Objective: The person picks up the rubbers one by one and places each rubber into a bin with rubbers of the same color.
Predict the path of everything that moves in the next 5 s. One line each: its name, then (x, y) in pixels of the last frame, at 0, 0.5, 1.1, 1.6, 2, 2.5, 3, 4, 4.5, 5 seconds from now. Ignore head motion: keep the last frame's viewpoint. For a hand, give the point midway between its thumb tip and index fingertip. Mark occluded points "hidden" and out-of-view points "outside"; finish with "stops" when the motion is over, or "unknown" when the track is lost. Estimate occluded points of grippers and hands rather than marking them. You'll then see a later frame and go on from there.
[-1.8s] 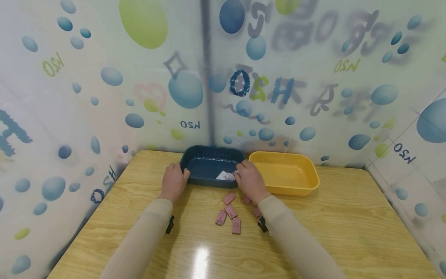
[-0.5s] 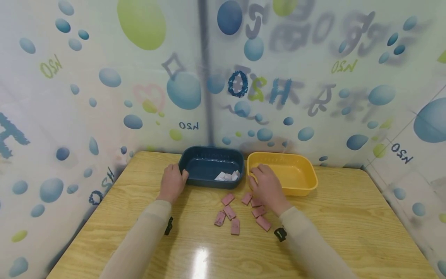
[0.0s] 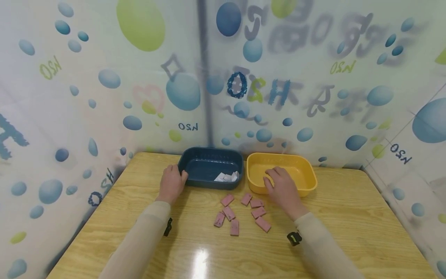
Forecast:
left hand: (177, 173) (176, 169) (178, 165) (183, 166) (191, 169) (203, 173) (211, 181) (218, 206) (216, 211) (216, 216)
right hand: (261, 176) (281, 176) (303, 178) (312, 179) (315, 182) (313, 184) stops

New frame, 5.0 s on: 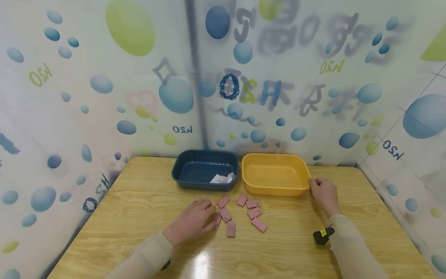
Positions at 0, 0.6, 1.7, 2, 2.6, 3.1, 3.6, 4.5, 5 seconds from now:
pink rectangular eraser: (217, 221) (217, 221) (215, 222) (215, 222) (215, 225) (215, 226) (215, 225) (227, 207) (234, 201)
left hand: (212, 218) (213, 221) (208, 221) (210, 219) (211, 220) (209, 222) (209, 221) (218, 210) (225, 205)

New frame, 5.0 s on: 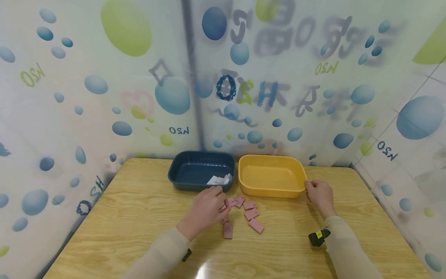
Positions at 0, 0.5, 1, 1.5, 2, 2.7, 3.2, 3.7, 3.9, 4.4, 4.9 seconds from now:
pink rectangular eraser: (231, 202) (239, 193) (246, 187) (249, 184) (249, 186) (251, 184) stops
left hand: (222, 206) (231, 197) (238, 189) (243, 187) (240, 187) (231, 194) (228, 199) (222, 205) (221, 205) (215, 207) (215, 204)

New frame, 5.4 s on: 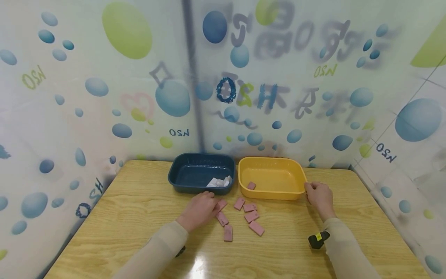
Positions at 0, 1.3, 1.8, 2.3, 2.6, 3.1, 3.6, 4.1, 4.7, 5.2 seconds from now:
pink rectangular eraser: (220, 205) (224, 203) (234, 199) (244, 195) (250, 192) (256, 189) (261, 188) (264, 186) stops
left hand: (215, 207) (219, 207) (226, 204) (238, 199) (244, 196) (250, 192) (254, 191) (257, 190) stops

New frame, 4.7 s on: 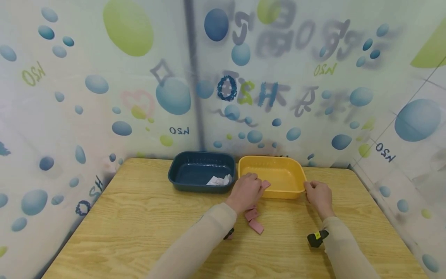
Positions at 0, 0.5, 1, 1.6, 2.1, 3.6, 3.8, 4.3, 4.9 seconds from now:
left hand: (258, 189) (259, 187) (258, 185) (256, 186) (254, 187) (234, 195) (230, 198) (222, 205) (216, 210)

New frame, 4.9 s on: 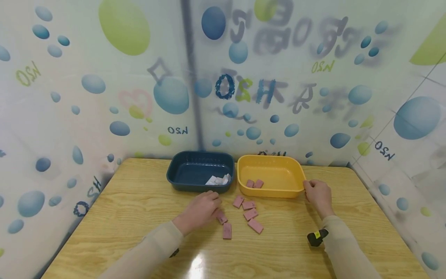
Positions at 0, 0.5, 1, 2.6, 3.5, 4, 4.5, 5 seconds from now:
pink rectangular eraser: (222, 217) (222, 217) (221, 217) (222, 211) (224, 208) (226, 203) (229, 198) (232, 194)
left hand: (215, 209) (214, 211) (214, 213) (214, 211) (216, 208) (217, 205) (220, 200) (223, 195)

